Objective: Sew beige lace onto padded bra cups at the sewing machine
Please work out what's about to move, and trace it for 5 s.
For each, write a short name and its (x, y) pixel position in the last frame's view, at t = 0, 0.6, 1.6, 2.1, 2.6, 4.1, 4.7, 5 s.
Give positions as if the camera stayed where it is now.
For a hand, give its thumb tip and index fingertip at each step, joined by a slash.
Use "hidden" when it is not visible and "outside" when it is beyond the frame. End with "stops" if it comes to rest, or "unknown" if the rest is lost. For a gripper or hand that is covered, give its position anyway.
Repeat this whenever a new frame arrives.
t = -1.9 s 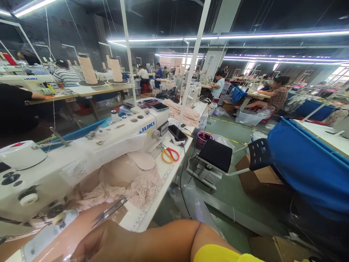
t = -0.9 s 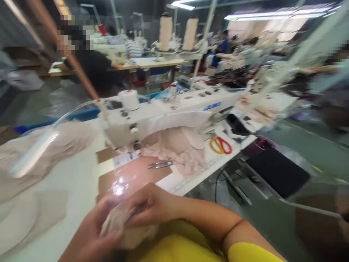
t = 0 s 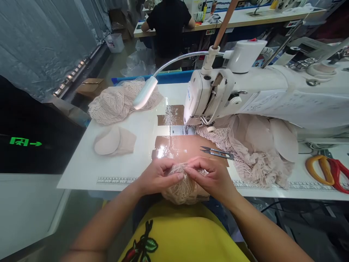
beige padded bra cup with lace: (183, 186) (184, 185) (167, 137) (171, 144) (170, 136) (176, 162) (175, 160) (172, 155)
left hand: (183, 176)/(181, 177) (185, 174)/(181, 177) (178, 139)/(179, 144) (190, 142)/(186, 148) (185, 136)/(188, 136) (178, 152)/(182, 151) (181, 145)/(187, 136) (177, 143)/(187, 133)
right hand: (186, 167)/(188, 174) (186, 166)/(187, 171) (206, 146)/(200, 147) (195, 146)/(189, 146) (197, 143)/(187, 135) (198, 145)/(189, 145) (197, 144)/(188, 140) (196, 142)/(188, 139)

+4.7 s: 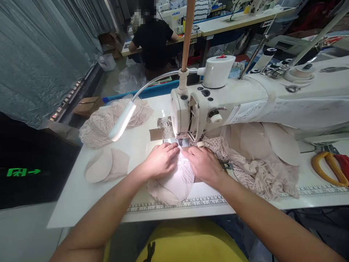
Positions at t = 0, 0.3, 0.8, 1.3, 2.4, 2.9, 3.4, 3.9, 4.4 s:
beige padded bra cup with lace: (172, 178) (168, 173) (163, 164) (161, 165) (160, 163) (160, 164) (161, 162) (158, 148) (156, 143)
left hand: (175, 161)/(181, 150) (171, 159)/(181, 146) (173, 167)/(178, 162) (171, 167)/(173, 170) (176, 173)/(183, 168) (173, 170)/(181, 161) (170, 167)/(181, 156) (171, 153)/(179, 147) (172, 151)/(181, 146)
right hand: (192, 157)/(183, 153) (191, 155)/(182, 152) (195, 155)/(186, 153) (196, 173)/(186, 170) (199, 172)/(186, 167) (199, 172)/(188, 169) (197, 168)/(188, 169) (193, 157)/(184, 155) (191, 154)/(181, 149)

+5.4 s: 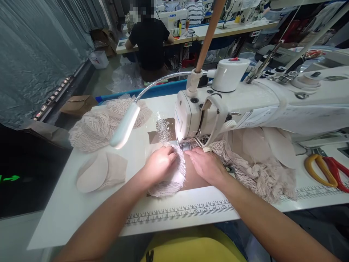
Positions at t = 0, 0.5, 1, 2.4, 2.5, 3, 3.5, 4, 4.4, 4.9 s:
beige padded bra cup with lace: (168, 172) (168, 172) (166, 165) (166, 166) (166, 165) (167, 166) (166, 166) (167, 166) (168, 166) (164, 163)
left hand: (177, 160)/(176, 157) (178, 162)/(182, 153) (155, 147)/(151, 149) (165, 163)/(166, 152) (165, 163)/(166, 152) (164, 164)/(164, 151) (157, 160)/(155, 144) (164, 159)/(157, 148) (159, 163)/(158, 162) (177, 166)/(179, 161)
right hand: (192, 156)/(185, 153) (191, 159)/(183, 156) (185, 174)/(183, 172) (187, 167)/(186, 168) (188, 167)/(182, 166) (194, 162)/(186, 166) (184, 184)/(180, 177) (184, 182)/(179, 176) (184, 182)/(179, 175) (186, 177)/(181, 174)

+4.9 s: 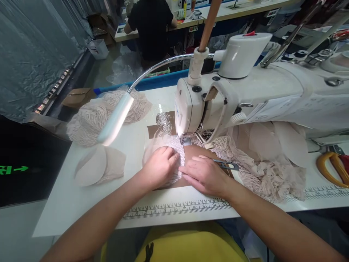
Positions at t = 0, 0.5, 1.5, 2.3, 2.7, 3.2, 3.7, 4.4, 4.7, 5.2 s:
beige padded bra cup with lace: (164, 159) (164, 159) (166, 160) (166, 155) (165, 154) (165, 153) (165, 151) (163, 145) stops
left hand: (177, 162)/(179, 156) (179, 167)/(186, 158) (180, 161)/(184, 149) (177, 159)/(181, 152) (173, 157)/(178, 151) (177, 161)/(184, 152) (177, 158)/(183, 148) (176, 153)/(181, 144) (174, 152)/(178, 143) (179, 159)/(182, 152)
right hand: (186, 174)/(181, 170) (194, 158)/(183, 154) (193, 157)/(185, 157) (192, 156)/(183, 151) (187, 162)/(183, 161) (189, 157)/(184, 155) (189, 154)/(184, 151) (189, 154)/(182, 149) stops

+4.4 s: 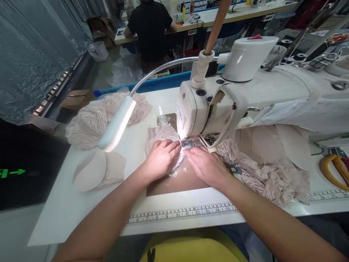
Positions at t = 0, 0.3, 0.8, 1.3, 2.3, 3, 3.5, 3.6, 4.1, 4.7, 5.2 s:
beige padded bra cup with lace: (164, 148) (163, 148) (162, 149) (162, 150) (159, 150) (159, 149) (158, 148) (158, 148) (153, 139) (144, 134) (139, 138)
left hand: (177, 156)/(182, 147) (175, 155)/(179, 145) (180, 163)/(184, 155) (180, 161)/(184, 151) (178, 160)/(180, 151) (178, 161)/(184, 155) (179, 164)/(184, 161) (179, 163)/(184, 159) (174, 153)/(180, 141) (162, 142)/(162, 134) (120, 149)/(117, 139)
right hand: (191, 157)/(183, 152) (192, 156)/(183, 151) (192, 158)/(182, 152) (192, 157)/(183, 149) (193, 156)/(184, 150) (192, 158)/(183, 152) (192, 159)/(184, 156) (193, 159)/(183, 155) (193, 158)/(183, 155) (193, 158)/(185, 158) (195, 158)/(188, 161)

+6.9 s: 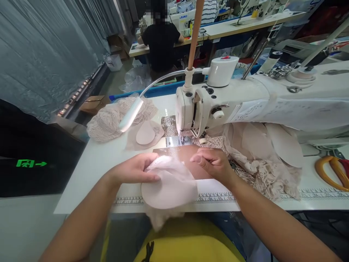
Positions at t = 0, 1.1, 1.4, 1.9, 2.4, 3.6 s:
beige padded bra cup with lace: (169, 186) (181, 173) (178, 172) (178, 171) (175, 169) (169, 160)
left hand: (163, 175)/(164, 169) (173, 147)/(171, 151) (178, 153)/(181, 152) (180, 158)/(182, 146) (179, 157)/(182, 144) (176, 152)/(180, 147)
right hand: (194, 157)/(193, 166) (186, 158)/(183, 156) (187, 157)/(185, 157) (186, 156)/(183, 149) (186, 154)/(185, 149) (192, 152)/(184, 151)

